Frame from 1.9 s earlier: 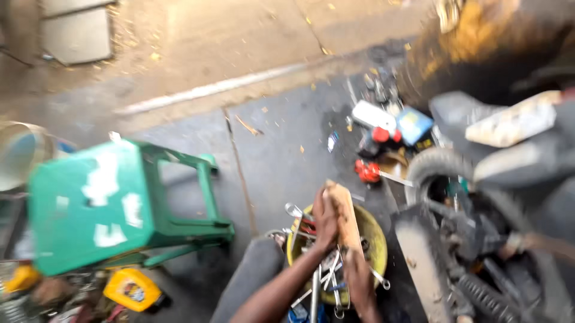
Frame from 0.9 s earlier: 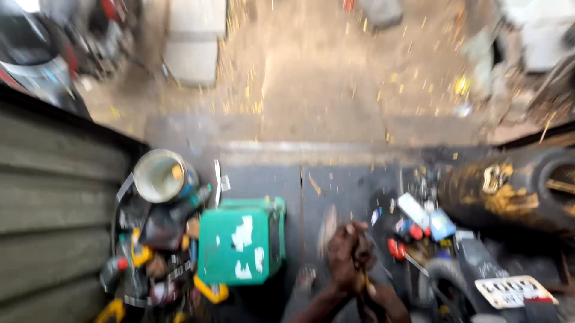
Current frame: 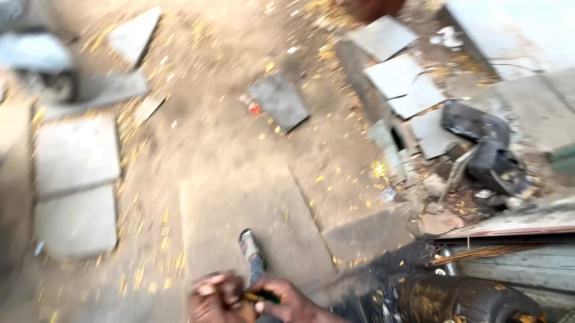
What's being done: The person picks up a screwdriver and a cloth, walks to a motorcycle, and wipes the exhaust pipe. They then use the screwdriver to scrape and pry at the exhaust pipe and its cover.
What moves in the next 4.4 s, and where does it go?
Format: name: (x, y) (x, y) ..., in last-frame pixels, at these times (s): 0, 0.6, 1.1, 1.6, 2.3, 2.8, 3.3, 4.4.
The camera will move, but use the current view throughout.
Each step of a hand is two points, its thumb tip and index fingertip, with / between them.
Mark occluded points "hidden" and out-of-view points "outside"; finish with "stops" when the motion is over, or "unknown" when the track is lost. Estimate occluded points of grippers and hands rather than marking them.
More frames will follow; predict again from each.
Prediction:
yellow-shafted screwdriver with green handle: (256, 297) (231, 48) outside outside outside outside outside outside
left hand: (213, 282)/(222, 280) (201, 6)/(210, 11) outside outside outside outside outside outside
right hand: (260, 306)/(254, 294) (243, 68)/(239, 70) outside unknown

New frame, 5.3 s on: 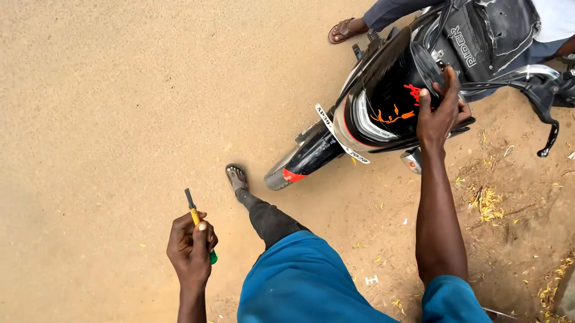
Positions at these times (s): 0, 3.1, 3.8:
yellow-shafted screwdriver with green handle: (199, 224) outside (258, 19)
left hand: (202, 222)/(202, 215) outside/(277, 4) (259, 20)/(262, 25)
right hand: (421, 90)/(452, 68) outside (389, 113)/(397, 107)

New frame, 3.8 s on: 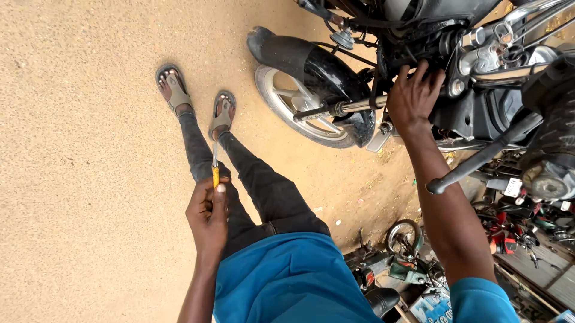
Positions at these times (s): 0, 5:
yellow-shafted screwdriver with green handle: (216, 179) (220, 169)
left hand: (222, 184)/(227, 179) (222, 171)/(227, 168)

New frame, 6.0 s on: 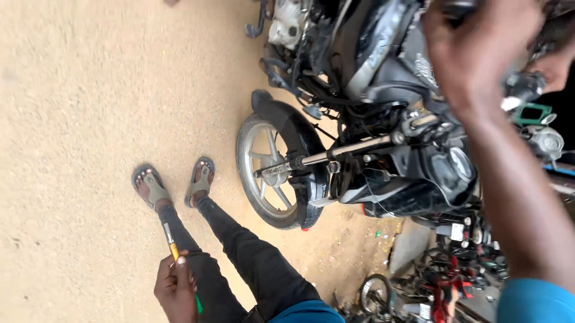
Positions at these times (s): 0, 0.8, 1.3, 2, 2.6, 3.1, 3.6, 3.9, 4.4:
yellow-shafted screwdriver with green handle: (178, 260) (267, 297) outside (473, 258) (508, 217) (530, 129) (572, 93) outside outside
left hand: (185, 261)/(189, 255) (266, 310)/(269, 302) outside (492, 270)/(490, 269) (541, 195)/(537, 196) (561, 105)/(558, 109) outside outside outside
right hand: (458, 20)/(462, 1) (290, 295)/(296, 275) outside/(345, 322) (443, 270)/(440, 265) (493, 220)/(489, 215) (518, 131)/(512, 131) (559, 97)/(557, 94) outside outside

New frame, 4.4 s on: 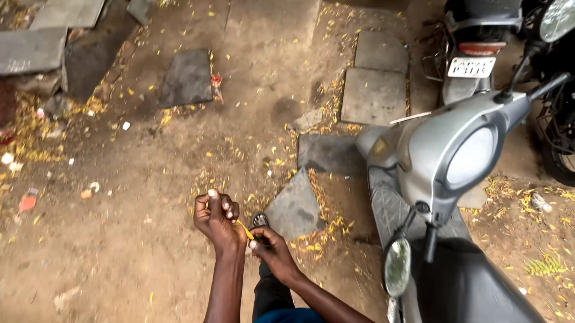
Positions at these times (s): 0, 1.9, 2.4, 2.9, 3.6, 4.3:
yellow-shafted screwdriver with green handle: (248, 234) outside outside outside outside outside
left hand: (213, 192)/(217, 201) outside unknown
right hand: (253, 242)/(252, 243) outside outside outside outside outside

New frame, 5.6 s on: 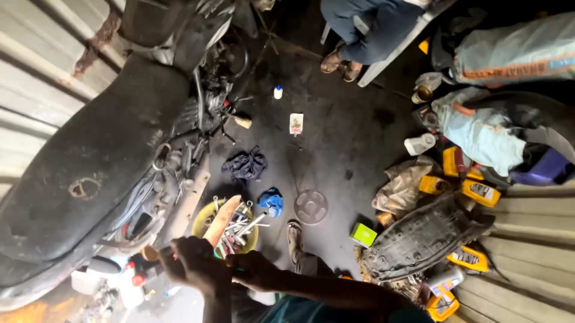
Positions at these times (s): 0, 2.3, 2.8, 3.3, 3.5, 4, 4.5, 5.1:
yellow-shafted screwdriver with green handle: (226, 261) hidden hidden (280, 137) (263, 164) (284, 202) (279, 211) (291, 207)
left hand: (177, 239)/(179, 244) (303, 249)/(296, 244) (302, 244)/(299, 241) (272, 269)/(272, 267) (229, 258)/(224, 258) (226, 236)/(220, 236) (225, 226)/(218, 225) (223, 220)/(215, 221)

